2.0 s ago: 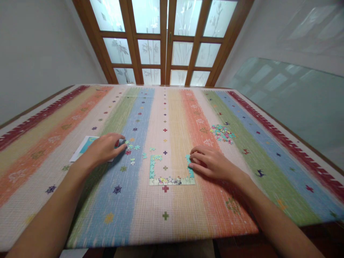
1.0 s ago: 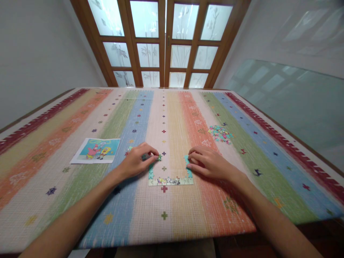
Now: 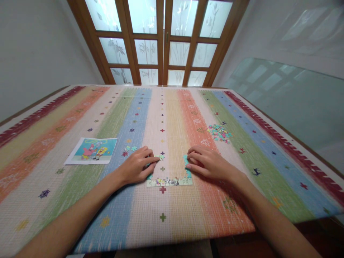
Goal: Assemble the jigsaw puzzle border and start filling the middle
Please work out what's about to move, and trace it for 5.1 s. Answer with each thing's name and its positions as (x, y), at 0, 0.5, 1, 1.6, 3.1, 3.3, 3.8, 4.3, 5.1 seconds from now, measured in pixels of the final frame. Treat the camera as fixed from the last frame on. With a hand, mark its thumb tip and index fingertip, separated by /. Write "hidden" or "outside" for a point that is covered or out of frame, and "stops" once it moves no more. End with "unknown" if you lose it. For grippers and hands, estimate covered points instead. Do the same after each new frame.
pale turquoise puzzle piece: (128, 148) (128, 148) (128, 148) (128, 148) (162, 167) stops
pale green puzzle piece: (130, 163) (130, 163) (130, 163) (130, 163) (130, 163) (130, 163) (130, 163) (151, 156) (161, 157)
left hand: (155, 163)/(161, 162) (159, 163)/(159, 163) (152, 159)/(157, 154) (125, 152)/(130, 149) (157, 166)/(159, 166) (143, 168)/(145, 161) (131, 166)/(128, 163) (149, 157)/(149, 158) (160, 156)/(157, 157)
right hand: (187, 166)/(192, 167) (187, 165)/(192, 167) (187, 165)/(192, 167) (187, 165)/(191, 166) (187, 165)/(191, 166) (187, 166)/(192, 167) (187, 165)/(190, 166) (183, 164)/(181, 163) (161, 161)/(160, 158)

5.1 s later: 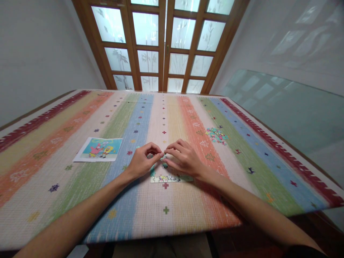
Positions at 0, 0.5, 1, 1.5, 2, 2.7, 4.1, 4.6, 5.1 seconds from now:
pale turquoise puzzle piece: (165, 165) (165, 165) (165, 165) (165, 165) (165, 164) (171, 161) (170, 157) stops
left hand: (163, 154)/(160, 155) (161, 162)/(164, 161) (162, 163)/(164, 162) (161, 164)/(164, 162) (161, 164)/(164, 162) (165, 169)/(170, 162) (165, 170)/(170, 162) (135, 148)/(143, 141) (137, 151)/(138, 147)
right hand: (164, 159)/(163, 156) (167, 160)/(168, 158) (169, 161)/(166, 162) (168, 165)/(167, 163) (166, 168)/(166, 167) (173, 162)/(174, 163) (173, 160)/(170, 161) stops

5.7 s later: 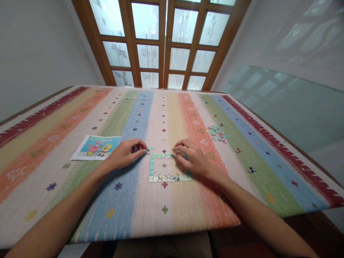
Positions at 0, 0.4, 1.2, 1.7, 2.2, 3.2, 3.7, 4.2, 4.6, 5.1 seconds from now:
turquoise puzzle piece: (147, 150) (167, 162) (177, 157) (178, 156) (178, 156) hidden hidden (178, 156) stops
turquoise puzzle piece: (144, 154) (144, 154) (144, 154) (144, 154) (145, 154) (162, 155) (168, 160) (183, 154) stops
left hand: (145, 151)/(145, 152) (165, 163)/(165, 155) (146, 160)/(147, 154) (142, 157)/(140, 156) (144, 157)/(141, 157) (158, 157)/(160, 155) (169, 164)/(164, 160) (149, 146)/(149, 143) (149, 148)/(149, 148) (149, 148)/(149, 149)
right hand: (177, 154)/(172, 155) (168, 166)/(165, 161) (178, 160)/(179, 159) (178, 159)/(179, 158) (179, 158)/(179, 158) (171, 161)/(170, 161) (170, 162)/(170, 163) (184, 153)/(187, 155) stops

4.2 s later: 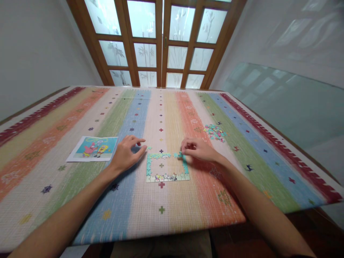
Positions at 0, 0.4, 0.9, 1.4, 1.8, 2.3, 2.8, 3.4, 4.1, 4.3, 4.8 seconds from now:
turquoise puzzle piece: (149, 148) (149, 148) (149, 148) (149, 148) (149, 148) (149, 148) (149, 148) (155, 150) (164, 164) (164, 164) (171, 156)
left hand: (145, 146)/(146, 143) (146, 148)/(146, 148) (146, 148)/(146, 149) (146, 148)/(146, 149) (146, 148)/(147, 149) (146, 148)/(146, 149) (146, 148)/(145, 150) (153, 150)/(151, 149) (163, 161)/(161, 155) (162, 159)/(161, 155) (153, 155)/(155, 152)
right hand: (182, 153)/(184, 154) (182, 154)/(183, 155) (183, 153)/(182, 155) (183, 153)/(180, 156) (177, 157)/(178, 156) (177, 157)/(177, 157) (178, 153)/(179, 155) (178, 152)/(180, 154) (166, 171)/(160, 163) (166, 170)/(163, 162) (172, 159)/(172, 157)

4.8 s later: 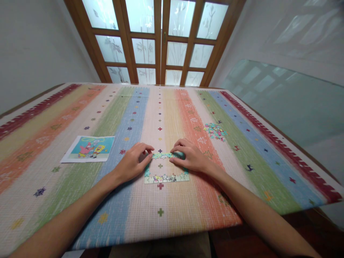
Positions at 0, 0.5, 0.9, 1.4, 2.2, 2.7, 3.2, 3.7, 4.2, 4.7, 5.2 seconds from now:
turquoise puzzle border: (166, 167) (166, 167) (166, 167) (166, 167) (166, 167) (166, 167) (165, 165) (166, 160) stops
left hand: (151, 155)/(154, 152) (152, 158)/(155, 157) (153, 158)/(156, 158) (154, 159)/(156, 158) (152, 157)/(156, 157) (149, 156)/(155, 157) (149, 185)/(152, 155) (148, 177)/(150, 154) (148, 175)/(149, 153) (148, 173)/(151, 152) (149, 173)/(151, 153)
right hand: (171, 159)/(171, 157) (171, 157)/(170, 156) (170, 157)/(170, 157) (173, 157)/(170, 157) (175, 156)/(173, 157) (178, 155)/(172, 157) (186, 183)/(178, 154) (184, 176)/(177, 150) stops

